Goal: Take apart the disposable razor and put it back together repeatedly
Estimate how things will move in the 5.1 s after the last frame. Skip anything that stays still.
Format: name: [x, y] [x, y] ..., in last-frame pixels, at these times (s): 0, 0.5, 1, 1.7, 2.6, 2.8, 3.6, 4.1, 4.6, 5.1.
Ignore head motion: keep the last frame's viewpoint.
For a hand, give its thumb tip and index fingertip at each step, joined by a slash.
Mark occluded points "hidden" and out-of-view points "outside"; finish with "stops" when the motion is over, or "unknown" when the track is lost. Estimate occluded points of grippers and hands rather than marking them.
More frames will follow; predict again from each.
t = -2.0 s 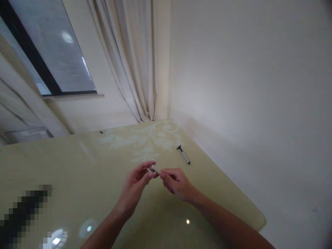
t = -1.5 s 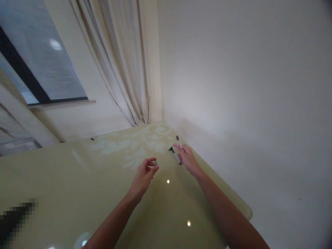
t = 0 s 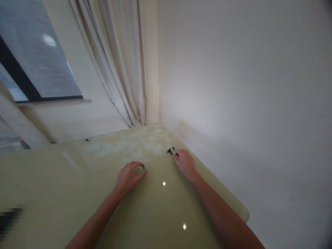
black and silver razor handle: [173, 155] [155, 162] [121, 175] [122, 177] [122, 177] [122, 177] [148, 175] [146, 184] [165, 160] [175, 153]
white toothbrush: [175, 150] [175, 150] [175, 150] [146, 163] [128, 169] stops
razor blade cartridge: [144, 168] [114, 179] [110, 179] stops
razor blade cartridge: [169, 150] [151, 157] [118, 167] [118, 166] [118, 166] [118, 166] [143, 166] [137, 177] [149, 168] [162, 159]
left hand: [144, 171]/[144, 167] [115, 182]/[116, 176] [111, 181]/[112, 175] [111, 180]/[112, 175] [113, 178]/[113, 176] [125, 178]/[120, 188] [140, 178]/[140, 177] [139, 184]/[142, 173] [150, 173]/[150, 164] [163, 161]/[160, 155]
right hand: [175, 155]/[176, 157] [159, 165]/[157, 166] [125, 173]/[125, 173] [158, 164]/[155, 162] [207, 161]/[202, 158] [205, 157]/[201, 154] [142, 172]/[142, 180] [142, 176]/[146, 191] [170, 148]/[164, 163] [180, 142]/[174, 154]

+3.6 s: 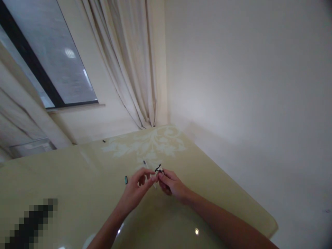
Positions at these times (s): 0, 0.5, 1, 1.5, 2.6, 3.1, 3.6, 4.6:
black and silver razor handle: [163, 176] [162, 184] [179, 162] [188, 155] [173, 170] [169, 176] [170, 180] [165, 179]
razor blade cartridge: [126, 180] [126, 180] [126, 180] [126, 180] [130, 176] [159, 177] [159, 177] [155, 175]
razor blade cartridge: [158, 167] [154, 178] [164, 169] [176, 160] stops
left hand: [157, 178]/[156, 178] [157, 185]/[157, 174] [165, 174]/[164, 165] [176, 163]/[172, 157] [131, 180]/[131, 176] [159, 186]/[160, 171] [161, 180]/[162, 180] [156, 182]/[156, 171]
right hand: [159, 173]/[158, 181] [160, 177]/[163, 191] [184, 150]/[179, 164] [194, 143]/[188, 155] [167, 163]/[169, 172] [159, 178]/[158, 180] [161, 181]/[160, 178] [162, 180]/[157, 183]

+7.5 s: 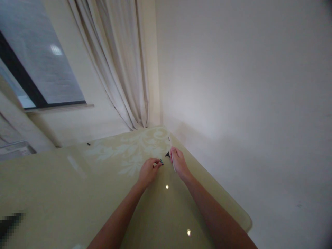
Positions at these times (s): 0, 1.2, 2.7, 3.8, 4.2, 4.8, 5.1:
white toothbrush: [172, 151] [144, 165] [142, 167] [138, 174] [134, 179] stops
razor blade cartridge: [161, 162] [150, 183] [145, 181] [132, 176] stops
left hand: [161, 164]/[161, 163] [150, 187]/[148, 181] [147, 187]/[147, 176] [133, 182]/[135, 171] stops
right hand: [171, 146]/[170, 155] [145, 176]/[150, 179] [147, 172]/[148, 182] [147, 175]/[142, 183] [145, 179]/[141, 188] stops

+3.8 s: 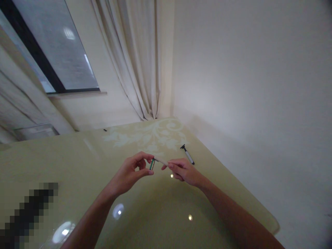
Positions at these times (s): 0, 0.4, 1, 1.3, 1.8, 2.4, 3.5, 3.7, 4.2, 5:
white toothbrush: [165, 165] [162, 169] [162, 168] [163, 167] [163, 166] [161, 169] [162, 166] [162, 166] [162, 166] [160, 170]

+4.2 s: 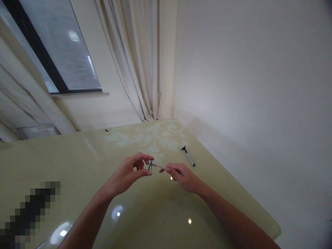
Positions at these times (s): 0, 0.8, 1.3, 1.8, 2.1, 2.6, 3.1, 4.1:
black and silver razor handle: [189, 158] [189, 158] [189, 158] [189, 158] [189, 158] [189, 158] [189, 158] [180, 157]
white toothbrush: [162, 167] [160, 171] [164, 165] [159, 172] [165, 163] [194, 146] [192, 149] [198, 157]
razor blade cartridge: [183, 148] [183, 148] [183, 148] [183, 148] [183, 148] [183, 148] [183, 148] [175, 150]
razor blade cartridge: [150, 165] [152, 166] [152, 167] [151, 164] [147, 158] [178, 158] [178, 157] [130, 172]
left hand: [152, 171]/[154, 161] [153, 173]/[155, 162] [154, 172]/[155, 163] [152, 171]/[154, 160] [151, 163]/[150, 153] [180, 161]/[178, 155] [179, 160]/[177, 155] [131, 174]/[130, 170]
right hand: [166, 169]/[159, 173] [165, 171]/[158, 176] [166, 168]/[159, 173] [164, 172]/[156, 176] [170, 163]/[161, 168] [195, 148]/[192, 149] [195, 150]/[193, 153] [181, 157]/[180, 157]

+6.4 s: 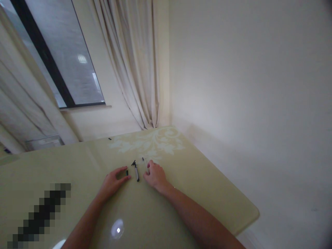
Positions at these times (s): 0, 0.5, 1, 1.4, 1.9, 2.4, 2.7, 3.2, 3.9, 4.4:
black and silver razor handle: [136, 172] [136, 172] [136, 172] [136, 172] [136, 171] [153, 166] [166, 169] [164, 171] [169, 165] [188, 152]
white toothbrush: [146, 166] [146, 165] [145, 164] [144, 164] [143, 165] [159, 163] stops
razor blade cartridge: [133, 163] [133, 163] [133, 163] [133, 163] [133, 163] [152, 153] [159, 158] [157, 168] [157, 158] [175, 160]
left hand: [130, 175]/[128, 168] [130, 174]/[127, 169] [128, 172]/[127, 176] [140, 175]/[137, 182] [138, 177]/[136, 184] [153, 175]/[151, 183] [157, 162]/[156, 161] [158, 174]/[158, 167] [157, 163]/[157, 157] [177, 162]/[176, 160]
right hand: [147, 173]/[147, 167] [146, 175]/[145, 169] [145, 176]/[144, 170] [144, 177]/[144, 171] [142, 178]/[142, 175] [153, 159]/[151, 166] [163, 164]/[161, 168] [162, 171]/[163, 182] [165, 165]/[161, 175] [190, 147]/[180, 154]

